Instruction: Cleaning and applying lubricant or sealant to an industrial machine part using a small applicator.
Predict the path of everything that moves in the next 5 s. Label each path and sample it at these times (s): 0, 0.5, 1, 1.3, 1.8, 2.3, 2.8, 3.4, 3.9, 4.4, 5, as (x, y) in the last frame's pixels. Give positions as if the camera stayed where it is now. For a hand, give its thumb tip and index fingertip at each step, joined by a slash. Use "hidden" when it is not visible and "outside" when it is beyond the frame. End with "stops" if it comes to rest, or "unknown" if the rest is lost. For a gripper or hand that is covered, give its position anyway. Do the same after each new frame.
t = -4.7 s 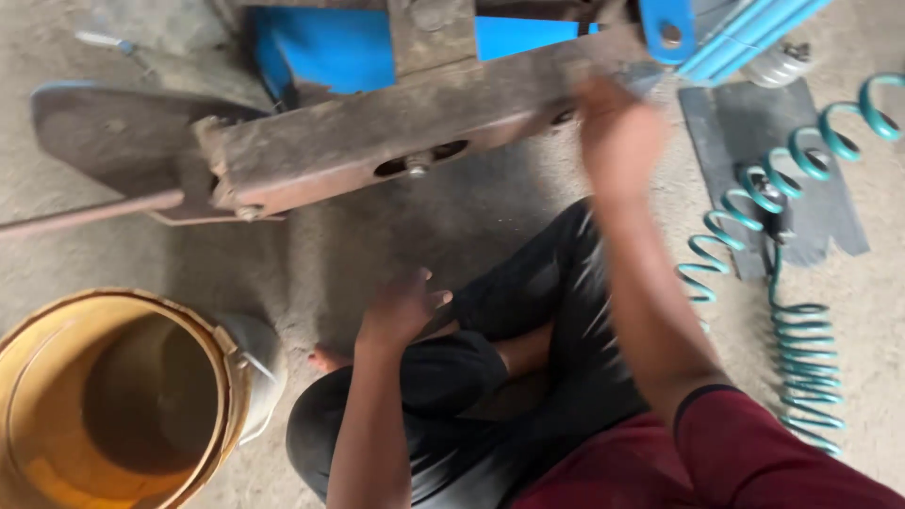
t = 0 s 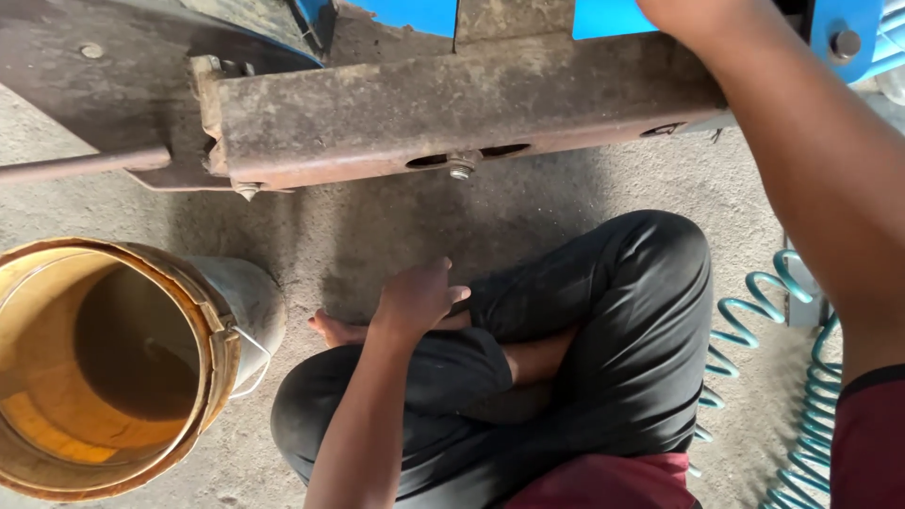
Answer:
left hand: (465, 293)/(443, 264) (467, 289)/(445, 263) (467, 281)/(445, 253) (467, 279)/(446, 255) (467, 278)/(446, 256) (468, 279)/(446, 261) (471, 282)/(449, 264) (476, 276)/(452, 263) stops

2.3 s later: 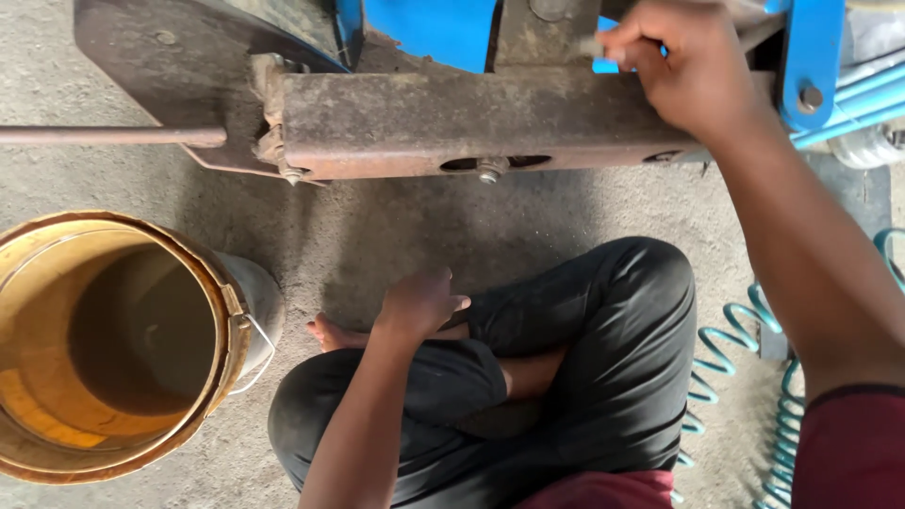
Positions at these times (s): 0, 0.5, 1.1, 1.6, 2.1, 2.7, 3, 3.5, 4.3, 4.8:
small flat metal blade: (585, 48) (579, 18) (571, 24) (593, 46) (546, 7) (508, 1) (561, 22) (515, 2) (507, 2) (531, 42)
left hand: (466, 301)/(444, 282) (468, 304)/(446, 286) (474, 298)/(449, 284) (474, 299)/(451, 283) (473, 294)/(450, 280) (476, 292)/(453, 276) stops
right hand: (630, 30)/(623, 44) (616, 21)/(612, 35) (612, 21)/(597, 34) (625, 49)/(622, 40) (582, 4)/(576, 1) (545, 10)/(542, 10) (591, 22)/(582, 24) (556, 8)/(545, 5) (549, 4)/(545, 6) (559, 27)/(545, 35)

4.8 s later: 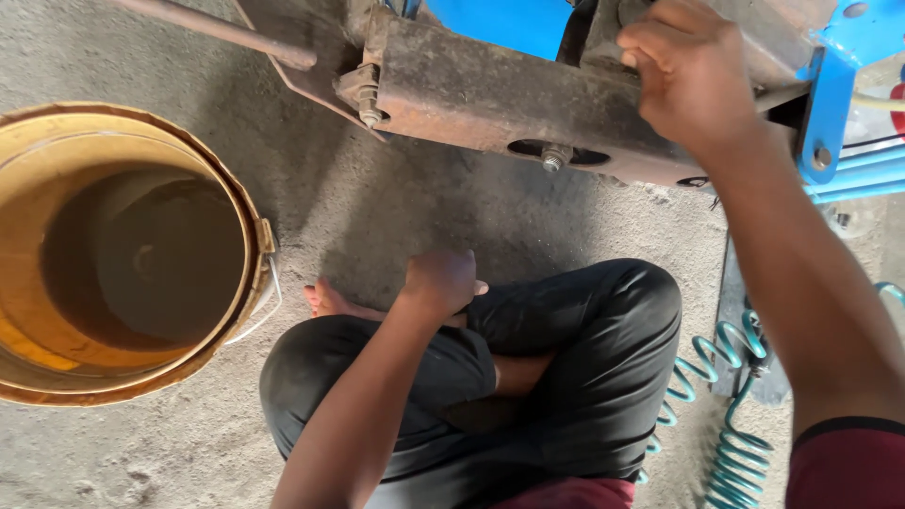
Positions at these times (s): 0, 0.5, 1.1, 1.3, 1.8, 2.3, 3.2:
small flat metal blade: (611, 55) (633, 64) (625, 72) (634, 74) (658, 79) (658, 73) (659, 64)
right hand: (639, 48)/(628, 51) (661, 60)/(648, 61) (664, 58)/(648, 65) (657, 48)/(642, 52) (693, 72)/(685, 73) (653, 57)/(643, 59) (679, 64)/(673, 61)

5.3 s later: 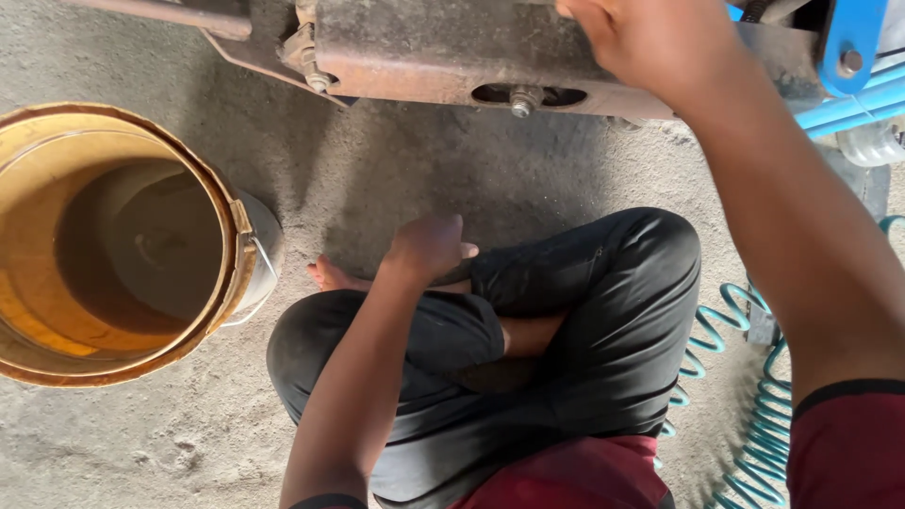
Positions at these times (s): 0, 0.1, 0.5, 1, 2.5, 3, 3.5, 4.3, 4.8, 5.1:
left hand: (473, 248)/(450, 233) (475, 249)/(451, 233) (476, 248)/(452, 231) (477, 249)/(454, 233) (474, 247)/(451, 226) (472, 245)/(450, 228) (427, 221)/(398, 206) (457, 241)/(437, 216) (454, 238)/(434, 213) (454, 238)/(431, 221)
right hand: (583, 6)/(600, 17) (588, 18)/(602, 25) (597, 18)/(608, 32) (632, 22)/(638, 32) (782, 50)/(778, 55) (666, 29)/(668, 40) (728, 115)/(748, 95) (807, 74)/(804, 58) (547, 63)/(557, 42) (455, 7)/outside

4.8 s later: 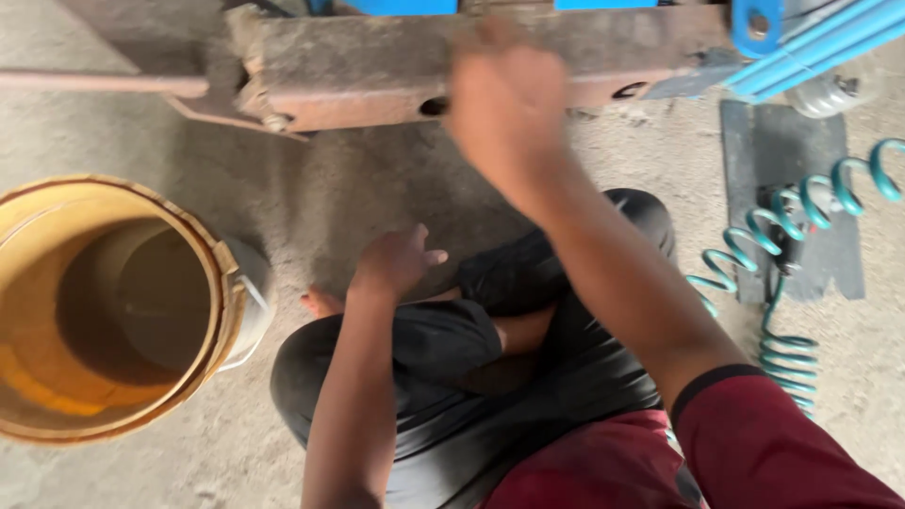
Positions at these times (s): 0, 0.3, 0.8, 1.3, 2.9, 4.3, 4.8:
right hand: (490, 81)/(496, 61) (392, 50)/(387, 34) (301, 63)/(308, 75) (354, 142)/(358, 140) outside unknown

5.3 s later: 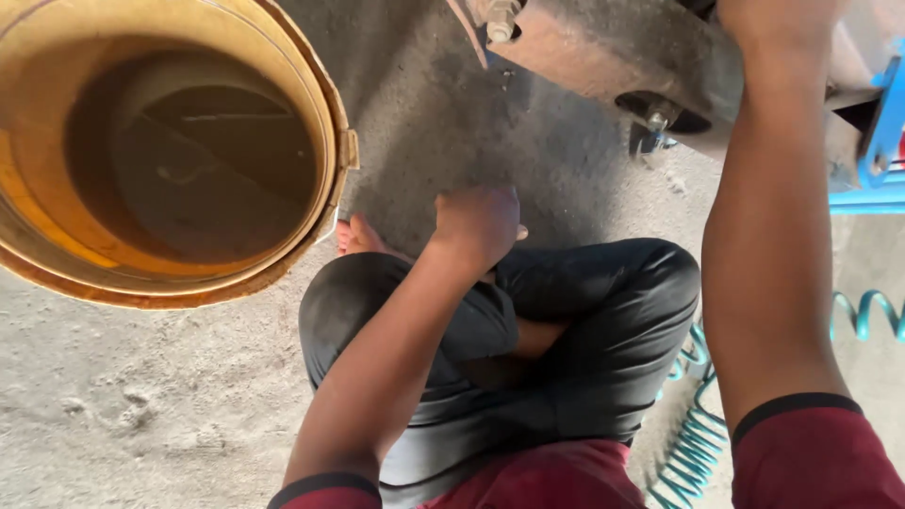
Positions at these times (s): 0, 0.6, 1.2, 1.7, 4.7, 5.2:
left hand: (522, 235)/(502, 212) (519, 230)/(494, 199) (517, 236)/(498, 212) (523, 235)/(498, 210) (516, 225)/(496, 195) (516, 229)/(495, 196)

